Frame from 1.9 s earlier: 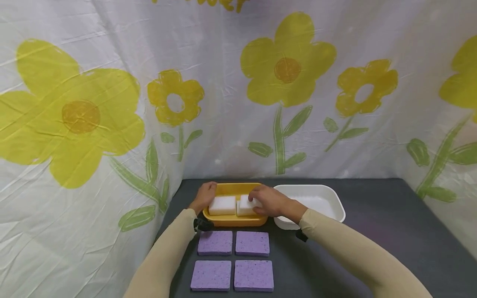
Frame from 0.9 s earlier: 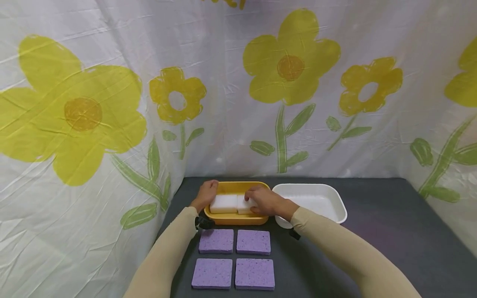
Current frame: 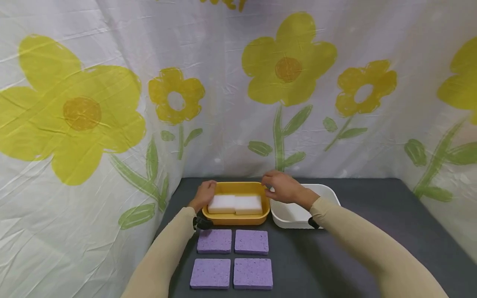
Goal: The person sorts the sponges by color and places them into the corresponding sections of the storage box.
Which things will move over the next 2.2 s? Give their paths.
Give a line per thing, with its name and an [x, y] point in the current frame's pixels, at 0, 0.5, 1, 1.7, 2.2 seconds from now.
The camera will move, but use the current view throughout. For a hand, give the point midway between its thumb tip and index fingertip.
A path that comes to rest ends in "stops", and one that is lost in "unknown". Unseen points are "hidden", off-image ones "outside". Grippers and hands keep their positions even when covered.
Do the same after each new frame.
left hand: [212, 182] [212, 182] [206, 177] [199, 179] [220, 201]
right hand: [259, 189] [296, 181] [312, 182] [313, 187] [314, 188]

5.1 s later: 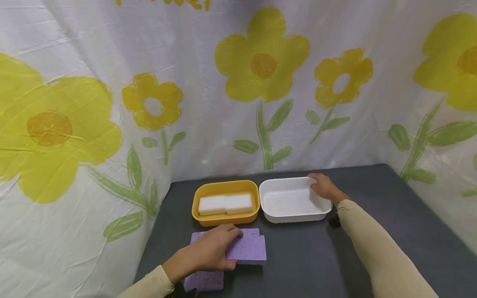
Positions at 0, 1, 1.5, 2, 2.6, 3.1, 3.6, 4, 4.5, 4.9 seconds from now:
purple sponge: [247, 249] [257, 205] [272, 196] [282, 195] [292, 195] [299, 198] [301, 201] [305, 203] [310, 203] [310, 204]
left hand: [236, 249] [248, 205] [261, 196] [271, 194] [281, 194] [287, 198] [290, 201] [294, 203] [299, 204] [298, 205]

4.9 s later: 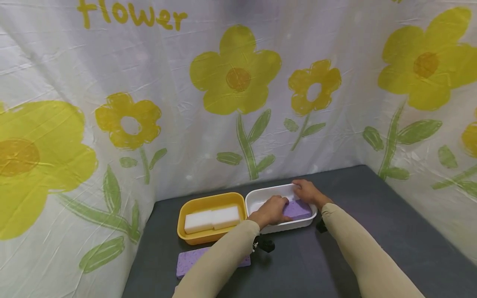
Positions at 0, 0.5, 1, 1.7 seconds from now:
left hand: [285, 211] [286, 210] [279, 201] [267, 208]

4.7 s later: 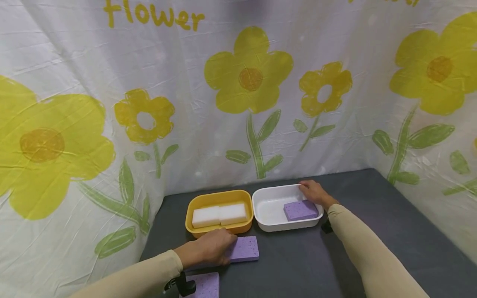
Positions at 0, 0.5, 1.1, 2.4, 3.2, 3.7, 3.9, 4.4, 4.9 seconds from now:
purple sponge: [243, 248] [249, 246] [261, 226] [291, 207] [300, 208] stops
left hand: [226, 254] [233, 251] [247, 229] [280, 208] [289, 208] [293, 209] [292, 210] [288, 209] [273, 209]

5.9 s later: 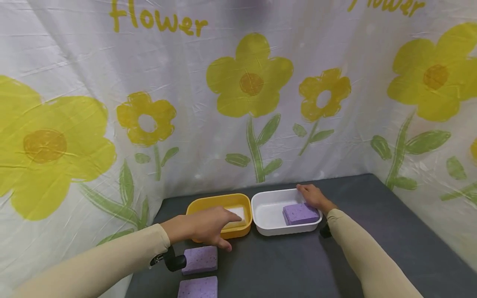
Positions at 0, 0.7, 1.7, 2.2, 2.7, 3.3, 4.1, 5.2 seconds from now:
purple sponge: [198, 288] [198, 288] [202, 288] [203, 289] [212, 281] [231, 236] [258, 210] [273, 216]
left hand: [233, 234] [195, 274] unknown

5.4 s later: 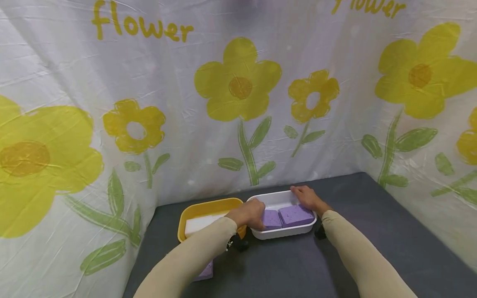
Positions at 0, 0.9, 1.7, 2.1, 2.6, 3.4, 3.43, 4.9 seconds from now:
left hand: [257, 222] [259, 224] [260, 216] [258, 215] [243, 226] [218, 249] [217, 251] unknown

